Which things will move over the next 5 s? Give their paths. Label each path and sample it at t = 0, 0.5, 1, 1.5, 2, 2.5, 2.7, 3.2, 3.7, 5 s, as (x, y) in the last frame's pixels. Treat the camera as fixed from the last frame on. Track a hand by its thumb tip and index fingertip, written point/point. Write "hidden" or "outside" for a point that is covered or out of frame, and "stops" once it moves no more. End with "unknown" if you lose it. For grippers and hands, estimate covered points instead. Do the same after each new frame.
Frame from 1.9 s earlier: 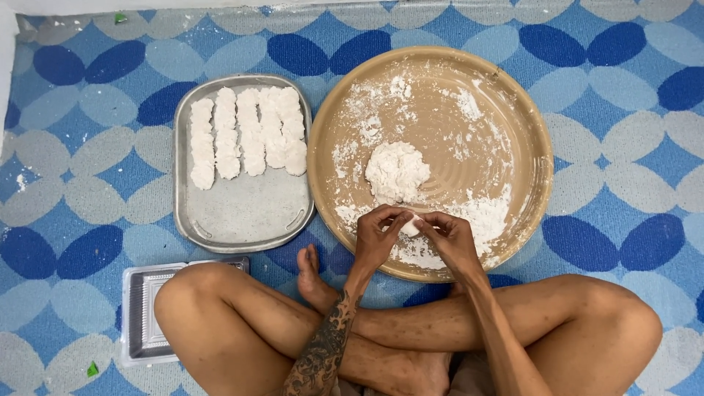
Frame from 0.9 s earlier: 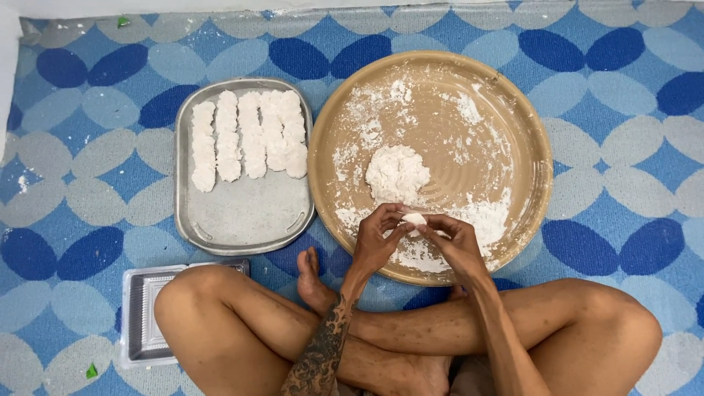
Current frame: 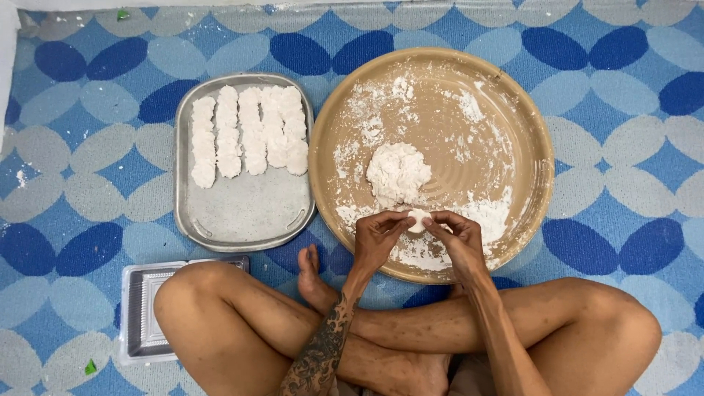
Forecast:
left hand: (414, 221)/(410, 213) (415, 223)/(411, 209) (418, 228)/(415, 217) (419, 223)/(417, 221) (415, 219)/(414, 217) (372, 249)/(374, 238) (415, 221)/(411, 217) (414, 229)/(412, 208) (415, 223)/(412, 218) (412, 222)/(408, 217)

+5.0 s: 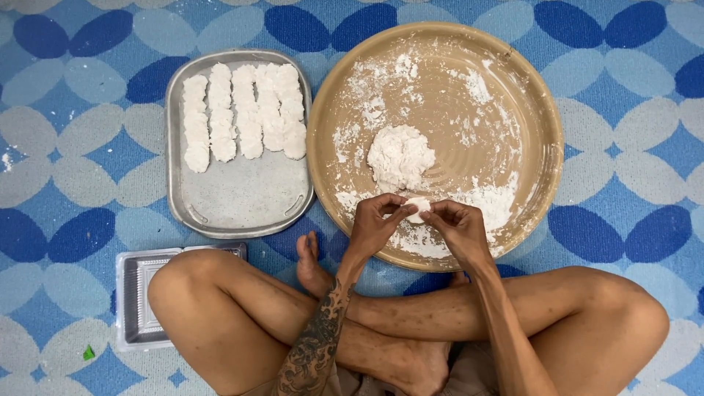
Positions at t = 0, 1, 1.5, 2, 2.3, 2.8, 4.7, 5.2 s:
flattened white dough piece: (417, 208) (422, 207) (422, 203) (428, 198) (399, 186) (269, 142) hidden hidden
left hand: (416, 210)/(411, 204) (419, 213)/(413, 206) (420, 213)/(416, 203) (363, 239)/(360, 228) (396, 196)/(393, 190) (269, 153)/(265, 144) (275, 159)/(275, 156) (364, 169)/(363, 154)
right hand: (421, 216)/(423, 215) (423, 207)/(429, 209) (425, 205)/(431, 207) (424, 202)/(424, 197) (400, 190)/(401, 186) (271, 146)/(279, 146) (514, 323)/(503, 301) (478, 240)/(473, 220)

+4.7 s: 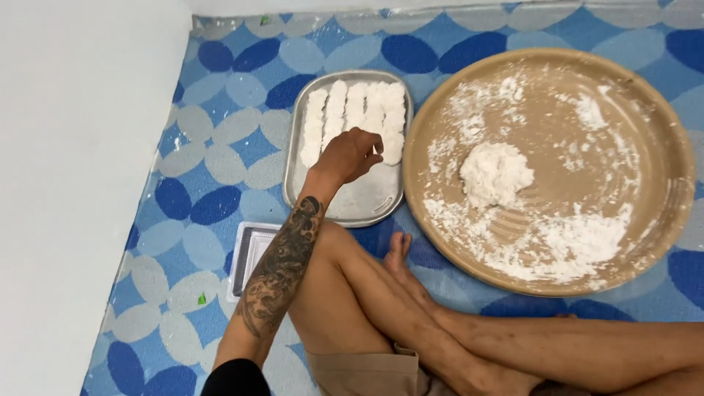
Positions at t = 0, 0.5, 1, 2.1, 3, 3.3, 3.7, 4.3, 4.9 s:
small white dough piece: hidden hidden hidden (534, 181) (546, 178) (544, 171) (535, 175) (555, 210) (538, 222)
left hand: (377, 158)/(377, 156) (465, 169)/(464, 157) (464, 196)/(472, 182) (510, 202)/(523, 175) (509, 206)/(522, 174) (531, 196)/(523, 169) (524, 187)/(518, 184) (517, 182)/(524, 162) (499, 198)/(512, 183)
right hand: (614, 352)/(601, 327) (575, 257)/(570, 238) (507, 182)/(529, 172) (523, 188)/(526, 180) (551, 171)/(555, 171) (544, 169)/(550, 166) (530, 176)/(540, 173) (555, 214)/(562, 202) (537, 225)/(535, 224)

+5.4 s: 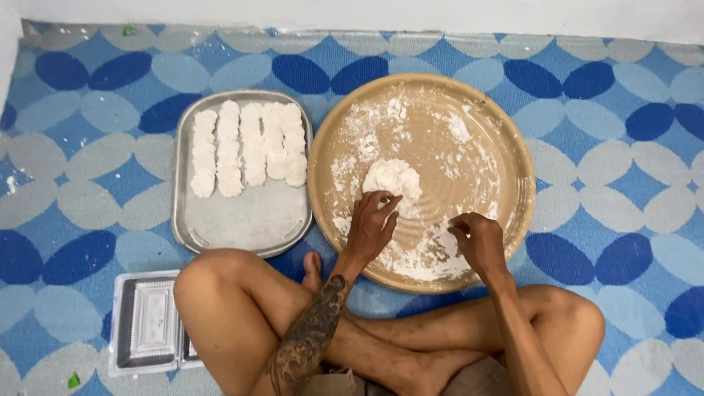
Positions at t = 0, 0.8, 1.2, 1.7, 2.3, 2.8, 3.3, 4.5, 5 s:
small white dough piece: (452, 230) (446, 233) (437, 231) (441, 236) (444, 233) (442, 232) (423, 231) (417, 228) (428, 221)
left hand: (394, 214)/(402, 198) (398, 222)/(408, 207) (398, 221)/(408, 207) (400, 220)/(409, 206) (401, 227)/(411, 215) (413, 237)/(418, 229) (400, 227)/(405, 214) (407, 239)/(412, 235) (401, 236)/(407, 228)
right hand: (447, 230)/(448, 224) (452, 237)/(443, 230) (439, 239)/(439, 232) (444, 238)/(442, 233) (443, 242)/(446, 235) (442, 241)/(447, 232) (425, 246)/(428, 227) (424, 239)/(422, 232) (422, 237)/(428, 226)

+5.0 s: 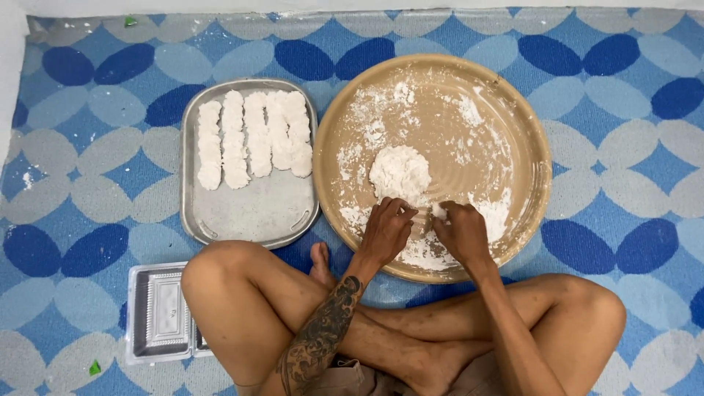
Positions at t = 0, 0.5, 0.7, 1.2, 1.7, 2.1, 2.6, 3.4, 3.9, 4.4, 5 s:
small white dough piece: (438, 210) (434, 226) (436, 221) (456, 217) (462, 224) (448, 221) (436, 215) (429, 219) (428, 210) (427, 223) (427, 220)
left hand: (409, 225)/(415, 217) (412, 226)/(417, 217) (414, 228)/(419, 220) (427, 232)/(431, 223) (439, 224)/(439, 225) (434, 223)/(433, 220) (428, 220)/(428, 212) (426, 218)/(428, 213) (429, 220)/(423, 211) (428, 220)/(430, 205) (427, 217)/(425, 210)
right hand: (431, 226)/(438, 215) (438, 235)/(436, 226) (440, 229)/(440, 223) (462, 222)/(459, 217) (468, 229)/(467, 224) (455, 225)/(455, 219) (432, 221)/(436, 215) (426, 222)/(433, 218) (430, 215)/(432, 211) (430, 218)/(430, 219) (433, 216)/(434, 212)

